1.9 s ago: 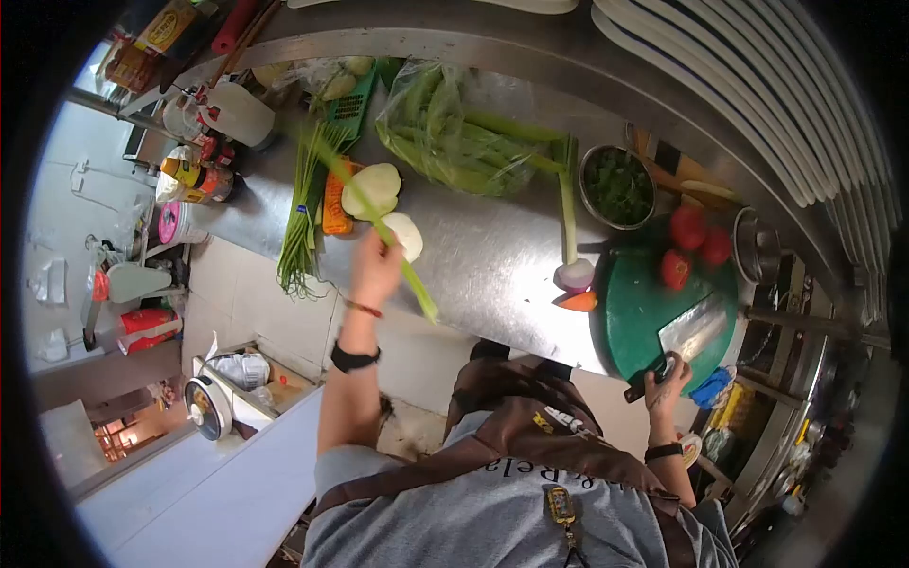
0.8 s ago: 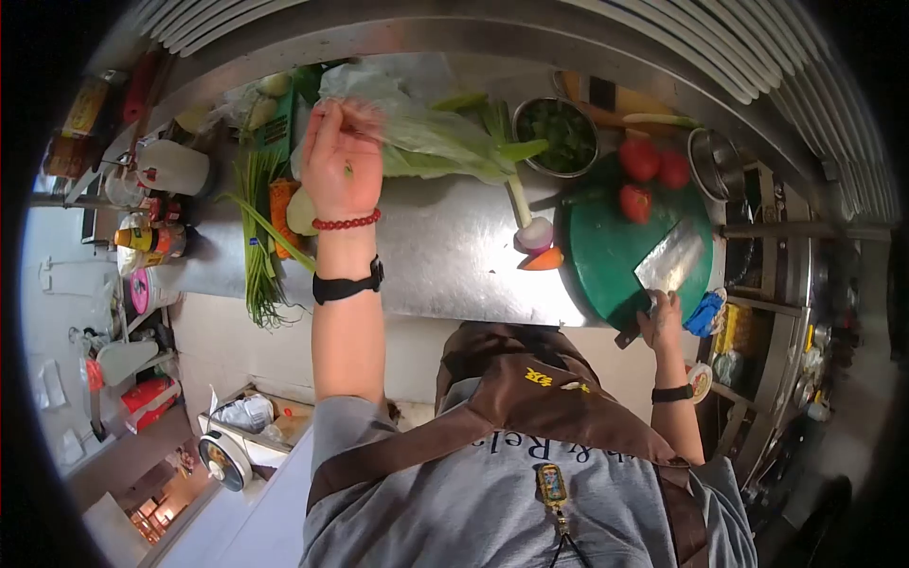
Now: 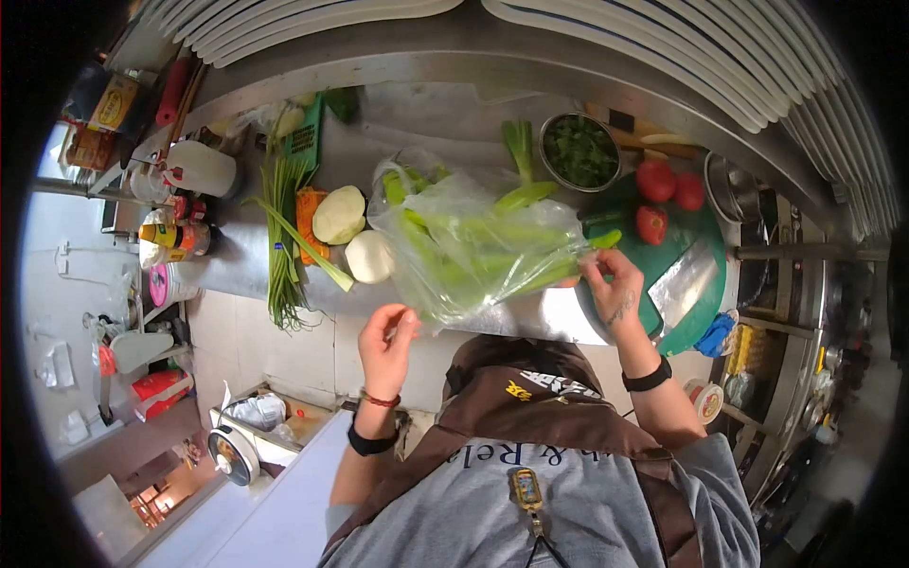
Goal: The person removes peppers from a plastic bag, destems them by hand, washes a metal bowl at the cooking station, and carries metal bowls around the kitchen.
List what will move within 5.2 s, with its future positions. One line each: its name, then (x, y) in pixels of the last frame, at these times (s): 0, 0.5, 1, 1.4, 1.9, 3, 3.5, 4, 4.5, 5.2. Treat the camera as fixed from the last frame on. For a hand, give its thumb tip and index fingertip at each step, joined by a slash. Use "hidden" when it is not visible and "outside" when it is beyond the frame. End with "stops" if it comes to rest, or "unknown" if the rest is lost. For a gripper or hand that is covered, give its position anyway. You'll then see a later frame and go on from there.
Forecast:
clear plastic bag: (476, 244) (463, 237) (506, 229) (557, 215) (534, 215) (519, 292) (502, 304) (542, 337) (510, 329) (510, 322)
long green pepper: hidden hidden hidden hidden hidden (481, 190) (455, 250) (471, 272) (488, 234) (500, 247)
left hand: (413, 319)/(408, 304) (430, 329)/(431, 326) (358, 219)/(351, 223) (498, 163)/(463, 124) (374, 236)/(379, 250) (405, 289)/(381, 244) (406, 222)/(405, 219) (488, 261)/(504, 223) (466, 241)/(474, 230) (473, 211)/(488, 206)
right hand: (588, 265)/(592, 258) (604, 268)/(615, 240) (590, 233)/(595, 231) (593, 237)/(599, 218) (631, 227)/(638, 212) (494, 247)/(506, 190) (504, 304)/(496, 229) (504, 299)/(488, 223) (541, 258)/(533, 198) (522, 233)/(519, 228)

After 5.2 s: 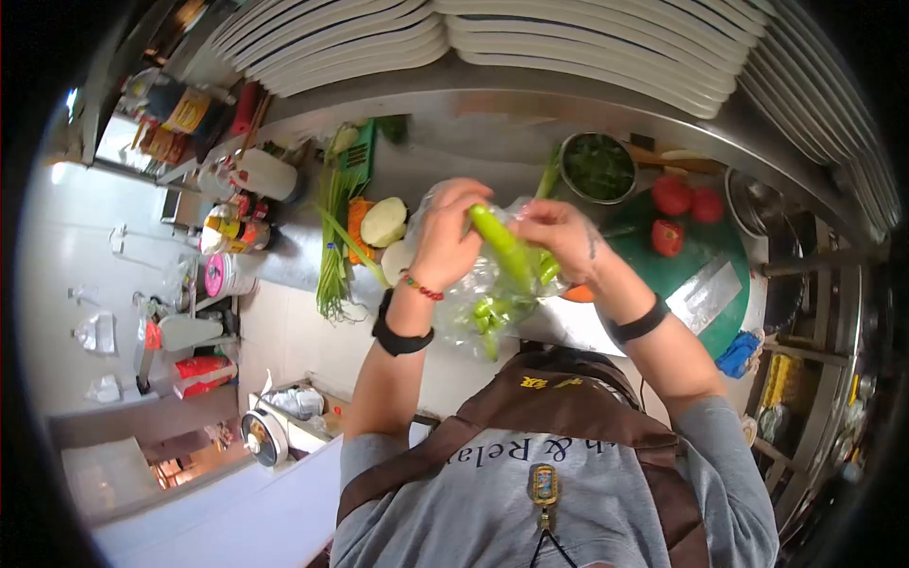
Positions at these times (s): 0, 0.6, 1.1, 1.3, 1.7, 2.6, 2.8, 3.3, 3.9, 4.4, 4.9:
clear plastic bag: (476, 284) (470, 269) (430, 303) (447, 312) (447, 277) (489, 191) (467, 201) (503, 219) (524, 207) (445, 192) (455, 207)
long green pepper: (501, 244) (531, 159) stops
left hand: (470, 210)/(482, 206) (412, 197)/(419, 199) (359, 306)/(363, 293) (422, 332)/(431, 325) (411, 283)/(413, 272) (379, 276)/(385, 280) (474, 317)/(450, 294) (418, 233)/(423, 231) (487, 172)/(502, 130) (468, 295)/(483, 297) (452, 258)/(432, 246)
right hand: (511, 229)/(511, 225) (585, 228)/(583, 221) (572, 294)/(574, 254) (554, 310)/(559, 276) (548, 290)/(541, 275) (548, 238)/(541, 232) (531, 240)/(514, 235) (605, 241)/(589, 229) (513, 281)/(525, 234) (544, 221)/(531, 219) (577, 216)/(561, 211)

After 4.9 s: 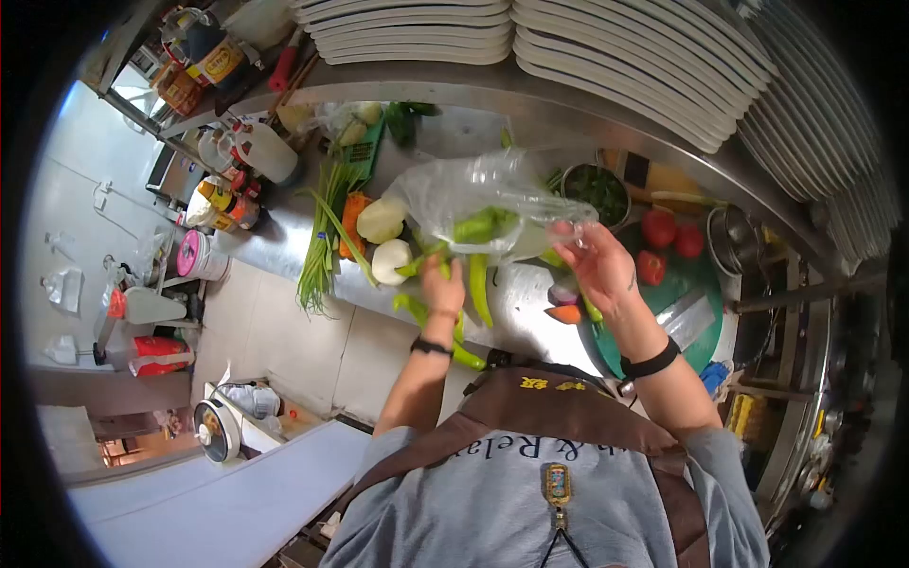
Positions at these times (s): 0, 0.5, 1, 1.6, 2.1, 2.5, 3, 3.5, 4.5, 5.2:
clear plastic bag: (476, 202) (468, 267) (443, 183) (445, 157) (423, 229) (435, 183) (265, 276) (386, 460) (391, 447) (350, 444)
green pepper with hooked tip: (415, 308) (415, 308) (415, 308) (415, 308) (415, 308) (415, 308) (415, 308) (415, 308) (442, 350) (387, 378)
long green pepper: hidden hidden hidden hidden (514, 278) (521, 316) (563, 288) (495, 260) stops
left hand: (449, 261)/(431, 246) (433, 327)/(413, 304) (396, 185)/(410, 168) (399, 133)/(424, 110) (440, 256)/(434, 240) (407, 149)/(403, 133) (208, 355)/(206, 327) (344, 468)/(334, 462) (400, 479)/(398, 477) (354, 467)/(348, 461)
right hand: (588, 225)/(573, 219) (536, 233)/(526, 231) (576, 234)/(579, 218) (470, 266)/(465, 268) (501, 244)/(494, 247) (564, 339)/(554, 312) (599, 323)/(589, 299) (486, 344)/(479, 327) (461, 353)/(463, 345) (408, 387)/(404, 383)

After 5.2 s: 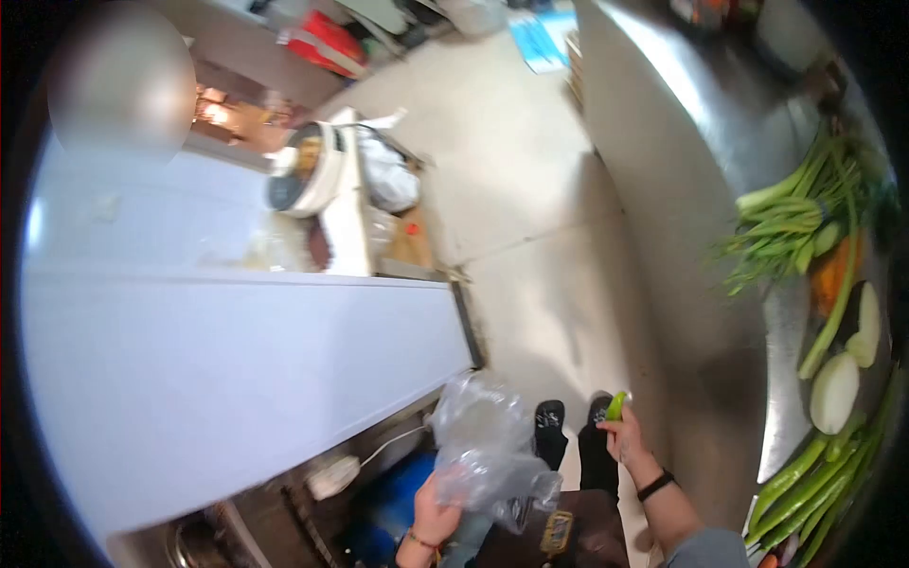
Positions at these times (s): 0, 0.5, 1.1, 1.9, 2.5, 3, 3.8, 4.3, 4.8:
clear plastic bag: (490, 447) (643, 415) hidden hidden hidden hidden hidden hidden hidden
green pepper with hooked tip: (616, 406) outside hidden hidden hidden hidden hidden hidden hidden
long green pepper: (821, 479) (821, 479) (821, 479) (821, 479) (821, 479) (821, 479) (807, 506) hidden hidden
left hand: (463, 489)/(463, 469) outside unknown

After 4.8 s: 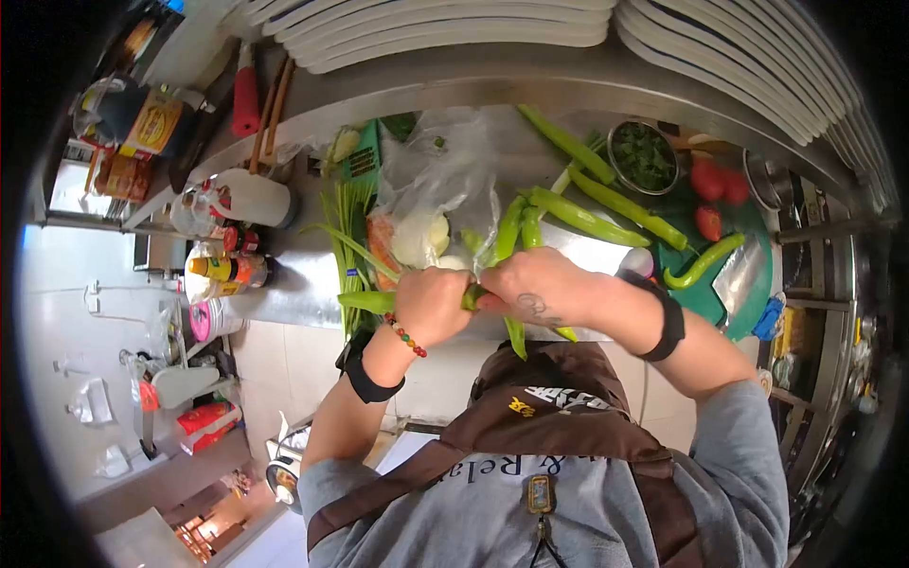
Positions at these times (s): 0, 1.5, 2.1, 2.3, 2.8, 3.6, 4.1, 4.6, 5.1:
long green pepper: (419, 300) (718, 286) (723, 266) stops
long green pepper: (587, 220) (591, 222) (576, 233) (516, 285) (434, 308) (380, 291) (394, 283) (402, 247) (589, 239)
left hand: (478, 300)/(464, 292) (581, 209)/(572, 197) (572, 250)/(592, 228) (544, 293)/(550, 255) (490, 303)/(484, 293) (417, 283)/(401, 261) (443, 284)/(439, 272) (447, 244)/(431, 221) (571, 196)/(570, 197)
right hand: (490, 303)/(504, 288) (707, 275)/(730, 267) (647, 247)/(651, 213) (579, 296)/(593, 270) (506, 314)/(514, 302) (438, 246)/(456, 258) (459, 285)/(480, 289) (459, 221)/(472, 212) (577, 273)/(591, 243)

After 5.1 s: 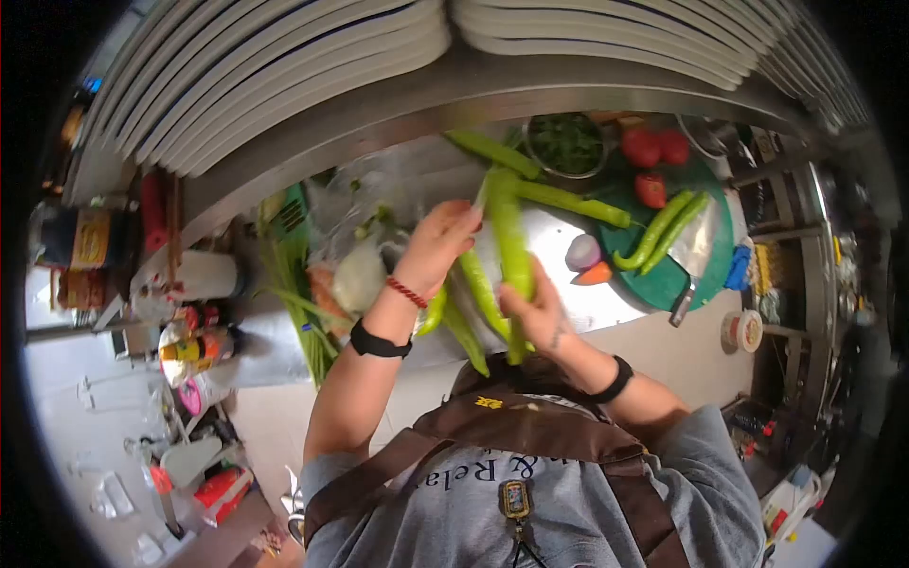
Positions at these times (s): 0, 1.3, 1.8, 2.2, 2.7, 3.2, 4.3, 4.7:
long green pepper: (510, 253) (704, 215) stops
long green pepper: (571, 203) (368, 364) (347, 370) (625, 254) (683, 237) stops
long green pepper: (480, 291) (480, 291) (480, 291) (480, 291) (505, 286) (456, 326) (355, 346) (347, 354)
left hand: (477, 217)/(480, 214) (424, 345)/(416, 336) (360, 316)/(352, 325) (507, 257)/(498, 232) (505, 294)/(506, 278) (443, 345)/(440, 308) (388, 329)/(379, 331) (373, 338)/(363, 334)
right hand: (505, 290)/(517, 253) (436, 352)/(445, 340) (372, 286)/(384, 252) (600, 279)/(618, 255) (681, 232)/(700, 228) (517, 317)/(514, 290) (392, 335)/(404, 336) (379, 349)/(395, 361)

